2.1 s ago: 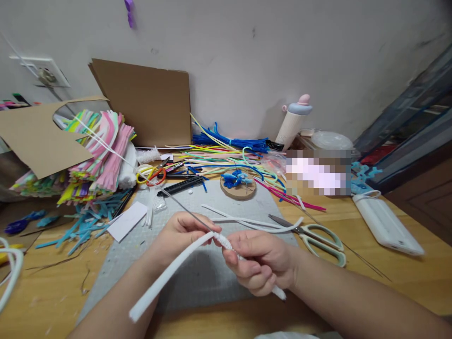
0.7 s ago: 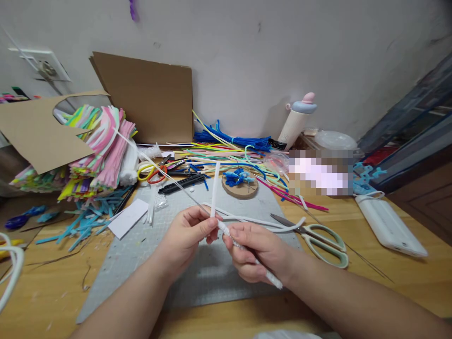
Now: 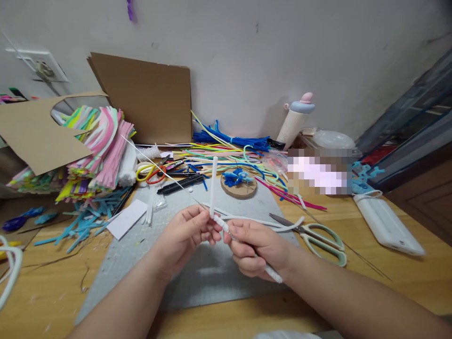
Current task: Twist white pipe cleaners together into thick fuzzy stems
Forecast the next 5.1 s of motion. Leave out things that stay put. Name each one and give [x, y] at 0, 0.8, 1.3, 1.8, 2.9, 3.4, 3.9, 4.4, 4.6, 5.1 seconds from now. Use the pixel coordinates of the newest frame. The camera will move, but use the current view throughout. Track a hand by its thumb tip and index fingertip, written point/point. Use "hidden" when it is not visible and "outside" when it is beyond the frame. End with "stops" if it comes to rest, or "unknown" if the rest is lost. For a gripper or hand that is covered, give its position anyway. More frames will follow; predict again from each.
wire stem wrapped in white pipe cleaner: [223, 225] [223, 231] [223, 235] [222, 227] [221, 228] [223, 225] [226, 218] [223, 226] [224, 219] [232, 212]
left hand: [214, 215]/[217, 223] [221, 222]/[216, 229] [219, 224]/[222, 222] [218, 221]/[214, 230] [220, 224]/[217, 231] [227, 222]/[222, 230] [220, 229]/[221, 230] [225, 211]/[217, 220] [224, 206]/[224, 210] [224, 222]/[228, 218]
right hand: [229, 229]/[228, 241] [226, 237]/[229, 248] [226, 243]/[231, 254] [228, 233]/[230, 242] [225, 232]/[226, 243] [223, 225]/[225, 235] [233, 220]/[222, 215] [233, 239]/[222, 233] [236, 232]/[222, 228] [240, 211]/[230, 209]

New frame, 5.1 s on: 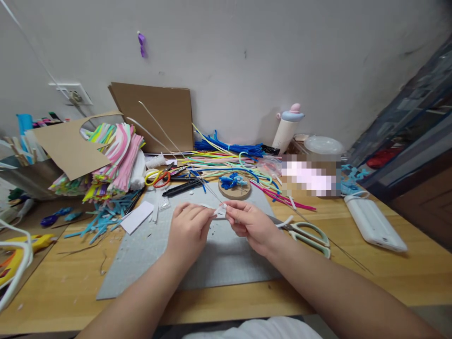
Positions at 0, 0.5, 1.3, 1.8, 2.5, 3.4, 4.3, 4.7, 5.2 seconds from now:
wire stem wrapped in white pipe cleaner: [221, 208] [215, 213] [214, 219] [213, 213] [221, 212] [218, 213] [212, 212] [218, 211] [204, 221]
left hand: [215, 217]/[219, 214] [208, 206]/[212, 208] [211, 224]/[211, 226] [202, 209]/[206, 202] [207, 222]/[218, 220] [212, 223]/[214, 220] [203, 214]/[203, 211] [209, 222]/[210, 222] [205, 212]/[204, 218]
right hand: [226, 207]/[220, 206] [224, 219]/[216, 217] [221, 225]/[214, 224] [224, 219]/[214, 214] [224, 217]/[217, 209] [221, 212]/[212, 209] [223, 216]/[212, 211] [221, 212]/[214, 208] [222, 235]/[206, 230]

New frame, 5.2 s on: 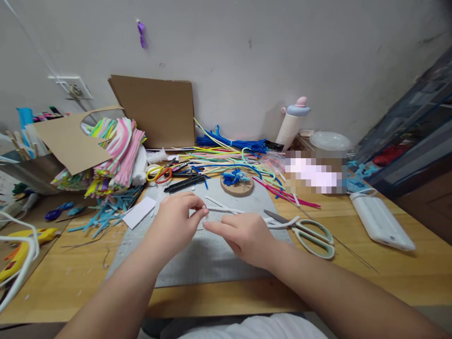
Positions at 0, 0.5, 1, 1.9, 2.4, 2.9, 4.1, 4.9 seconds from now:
wire stem wrapped in white pipe cleaner: [206, 217] [219, 205] [215, 210] [217, 208] [210, 213] [218, 205] [211, 214] [214, 210]
left hand: [206, 208]/[206, 214] [212, 215]/[212, 206] [209, 215]/[212, 215] [213, 214]/[213, 212] [209, 209]/[209, 213] [202, 211]/[204, 212] [207, 214]/[208, 216] [203, 216]/[200, 220]
right hand: [223, 232]/[207, 226] [223, 208]/[214, 203] [224, 214]/[216, 209] [222, 210]/[212, 204] [226, 223]/[210, 217] [225, 212]/[213, 203] [224, 222]/[210, 216] [228, 210]/[222, 205]

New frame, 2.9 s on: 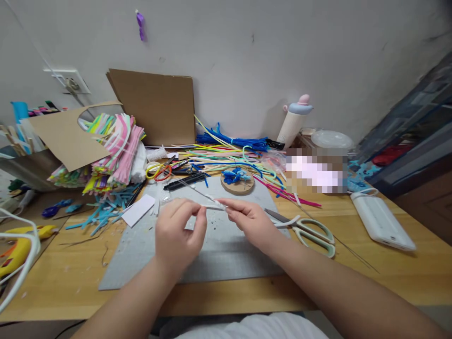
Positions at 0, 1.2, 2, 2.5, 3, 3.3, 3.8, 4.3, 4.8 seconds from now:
wire stem wrapped in white pipe cleaner: [219, 204] [212, 213] [215, 208] [216, 218] [215, 212] [217, 228] [212, 231] [210, 194] [185, 172]
left hand: [203, 210]/[204, 211] [207, 213]/[209, 215] [203, 214]/[201, 219] [204, 221]/[209, 219] [203, 217]/[203, 220] [203, 237]/[206, 229] [207, 236]/[204, 249] [206, 208]/[207, 213] [195, 175]/[196, 173]
right hand: [226, 211]/[213, 202] [224, 221]/[210, 215] [229, 209]/[222, 204] [225, 218]/[223, 221] [229, 213]/[225, 212] [228, 225]/[231, 236] [230, 226]/[226, 230] [237, 201]/[227, 190] [227, 200]/[219, 195]

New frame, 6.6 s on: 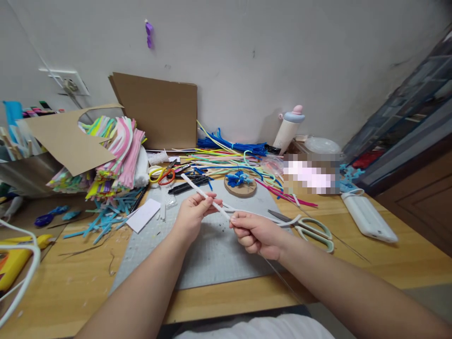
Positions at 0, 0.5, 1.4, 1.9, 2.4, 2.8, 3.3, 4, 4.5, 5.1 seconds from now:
wire stem wrapped in white pipe cleaner: [218, 207] [212, 192] [215, 192] [215, 186] [216, 162] [215, 186] [206, 186] [212, 196] [220, 197] [229, 208]
white pipe cleaner: [244, 213] [244, 213] [244, 213] [244, 213] [244, 213] [245, 213] [245, 204] [251, 195] [251, 198] [252, 211]
left hand: [214, 197]/[215, 195] [224, 205]/[222, 207] [225, 204]/[222, 211] [224, 203]/[226, 207] [223, 176]/[223, 180] [210, 204]/[212, 206] [205, 204]/[204, 209] [210, 213]/[211, 214] [215, 222]/[215, 219] [224, 227]/[226, 229]
right hand: [230, 221]/[235, 225] [222, 205]/[228, 210] [223, 207]/[224, 217] [223, 203]/[224, 212] [224, 202]/[221, 200] [245, 208]/[245, 209] [244, 201]/[239, 206] [258, 196]/[250, 201] [250, 204]/[242, 202] [241, 221]/[238, 225]

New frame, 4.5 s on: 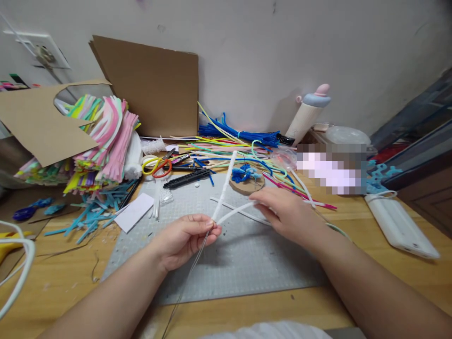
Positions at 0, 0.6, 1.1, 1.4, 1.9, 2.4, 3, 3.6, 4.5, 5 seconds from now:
wire stem wrapped in white pipe cleaner: [222, 197] [232, 212] [239, 219] [237, 221] [235, 219] [233, 244] [227, 211] [214, 197] [217, 197] [250, 235]
white pipe cleaner: [260, 201] [262, 220] [278, 211] [278, 213] [277, 213] [272, 180] [196, 202] [288, 253] [293, 222] [398, 338]
left hand: [214, 227]/[215, 224] [226, 235]/[227, 239] [229, 243]/[231, 247] [233, 243]/[233, 248] [235, 240]/[229, 247] [235, 252]/[227, 262] [219, 238]/[218, 245] [210, 232]/[208, 236] [218, 223]/[211, 229] [234, 266]/[229, 280]
right hand: [259, 207]/[248, 204] [247, 232]/[243, 236] [240, 238]/[237, 239] [235, 239]/[236, 239] [238, 235]/[235, 234] [231, 237]/[240, 243] [254, 227]/[239, 222] [220, 225]/[213, 226] [225, 228]/[222, 229] [251, 274]/[246, 273]

